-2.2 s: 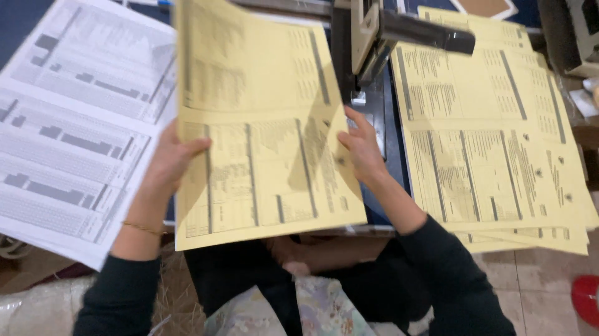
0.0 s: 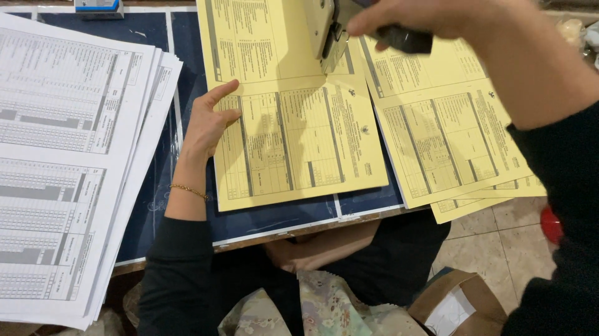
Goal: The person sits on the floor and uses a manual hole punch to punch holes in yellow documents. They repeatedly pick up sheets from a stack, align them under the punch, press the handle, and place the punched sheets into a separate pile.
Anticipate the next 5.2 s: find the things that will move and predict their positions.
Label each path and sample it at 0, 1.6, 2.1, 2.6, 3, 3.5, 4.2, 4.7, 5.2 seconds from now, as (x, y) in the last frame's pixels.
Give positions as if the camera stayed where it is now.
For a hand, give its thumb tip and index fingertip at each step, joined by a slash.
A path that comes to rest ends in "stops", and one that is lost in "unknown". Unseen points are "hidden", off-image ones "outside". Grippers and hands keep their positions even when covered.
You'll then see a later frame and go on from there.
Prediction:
yellow-covered paper set: (285, 82) (332, 79) (355, 74) (353, 76) (351, 75) (357, 80) (358, 79) (459, 95) (457, 96)
yellow-covered paper set: (33, 154) (33, 154) (33, 154) (33, 154) (33, 154) (33, 154) (33, 154) (12, 171) outside
black punch lever handle: (393, 33) (383, 15) (383, 15) (377, 47) (343, 59) (358, 41) (385, 11) stops
left hand: (241, 111)/(237, 80) (281, 108)/(245, 67) (298, 92)/(272, 60) (298, 93)/(275, 63) (297, 91)/(272, 64) (167, 109)/(148, 81) (132, 132)/(110, 141) (100, 133)/(114, 104) (127, 133)/(114, 123)
right hand: (347, 38)/(357, 32) (402, 111)/(411, 86) (421, 95)/(431, 74) (337, 56)/(348, 28) (341, 92)/(320, 59) unknown

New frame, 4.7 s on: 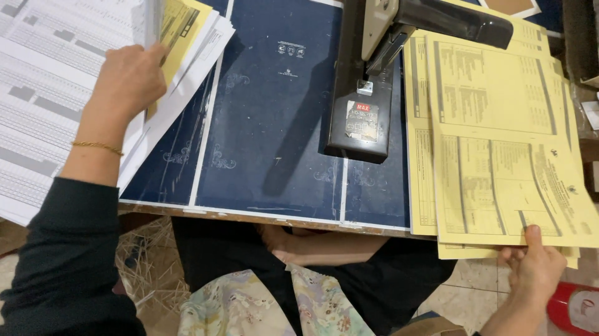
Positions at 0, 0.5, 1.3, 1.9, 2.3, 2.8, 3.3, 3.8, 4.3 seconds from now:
yellow-covered paper set: (61, 79) (50, 78) (88, 111) (147, 21) (175, 39) (173, 18) (331, 76) (343, 75) (240, 100)
left hand: (146, 70)/(167, 48) (171, 79)/(162, 66) (194, 147)/(203, 123) (17, 46)/outside (30, 55)/outside (122, 83)/(119, 64) (277, 92)/(256, 35) (288, 68)/(262, 35) (161, 99)/(152, 62)
right hand: (531, 227)/(528, 247) (492, 206)/(487, 209) (233, 119)/(221, 104) (307, 39)/(308, 18) (320, 36)/outside (303, 88)/(302, 69) (398, 136)/(412, 109) (408, 108)/(420, 93) (330, 126)/(341, 126)

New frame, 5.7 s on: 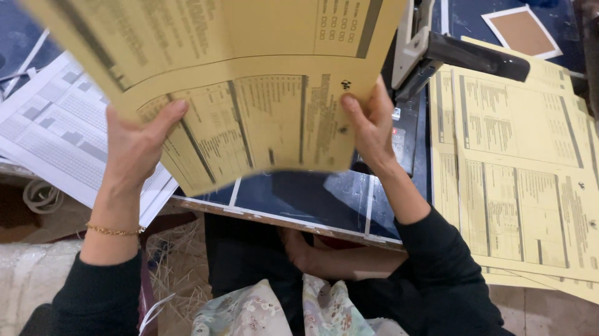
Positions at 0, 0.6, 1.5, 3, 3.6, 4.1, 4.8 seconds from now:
yellow-covered paper set: (245, 65) (364, 108) (378, 84) (376, 86) (436, 105) (441, 100) (432, 104)
black punch lever handle: (477, 58) (477, 58) (470, 83) (480, 58) (480, 58) (480, 58) (443, 92)
left hand: (189, 103)/(184, 95) (311, 115)/(305, 78) (319, 96)/(326, 73) (320, 98)/(306, 47) (375, 104)/(363, 70) (374, 101)/(363, 73) (370, 102)/(359, 74)
right hand: (347, 96)/(351, 71) (419, 150)/(428, 134) (436, 90)/(445, 67) (429, 128)/(443, 114) (490, 158)/(505, 140) (509, 27)/(505, 26) (427, 93)/(417, 70)

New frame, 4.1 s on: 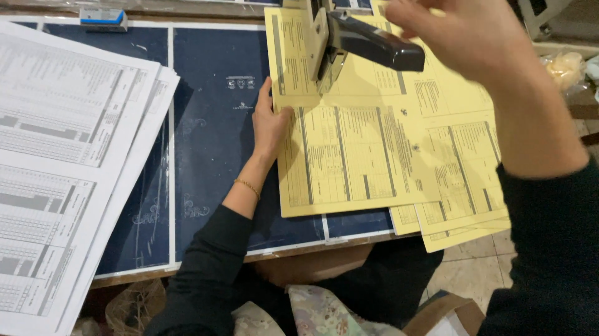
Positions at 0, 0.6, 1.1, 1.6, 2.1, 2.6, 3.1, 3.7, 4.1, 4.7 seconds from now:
yellow-covered paper set: (346, 101) (340, 105) (340, 112) (340, 112) (392, 101) (439, 116) stops
yellow-covered paper set: (37, 163) (37, 163) (37, 163) (37, 163) outside (36, 194) (60, 96) (95, 124) (154, 126) (287, 102)
black punch lever handle: (377, 44) (351, 85) (371, 59) (374, 48) stops
left hand: (287, 107)/(268, 77) (285, 107)/(265, 78) (223, 119)/(221, 90) (109, 140)/(107, 105) (96, 167)/(80, 163) (125, 202)/(130, 200) outside outside/(17, 192) (108, 176)/(87, 206) (240, 124)/(226, 98)
right hand: (384, 14)/(383, 10) (330, 97)/(312, 74) (343, 48)/(328, 30) (341, 228)/(327, 222) (433, 181)/(428, 197) (400, 204)/(410, 198) (200, 88)/(180, 89) (245, 96)/(242, 77) (277, 137)/(275, 112) (355, 127)/(363, 109)

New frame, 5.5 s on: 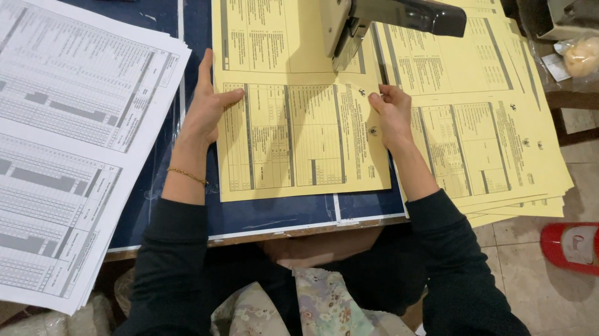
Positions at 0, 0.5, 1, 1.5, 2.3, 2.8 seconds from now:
yellow-covered paper set: (295, 79) (295, 80) (188, 136) (77, 150) (133, 119) (241, 122)
left hand: (242, 91)/(210, 50) (244, 87)/(210, 54) (111, 166)/(60, 113) outside (103, 194)/(58, 167) (190, 154)/(176, 125)
right hand: (370, 94)/(375, 86) (369, 91)/(378, 80) (295, 128)/(306, 125) (260, 47)/(260, 3) (268, 120)/(272, 98) (324, 146)/(325, 112)

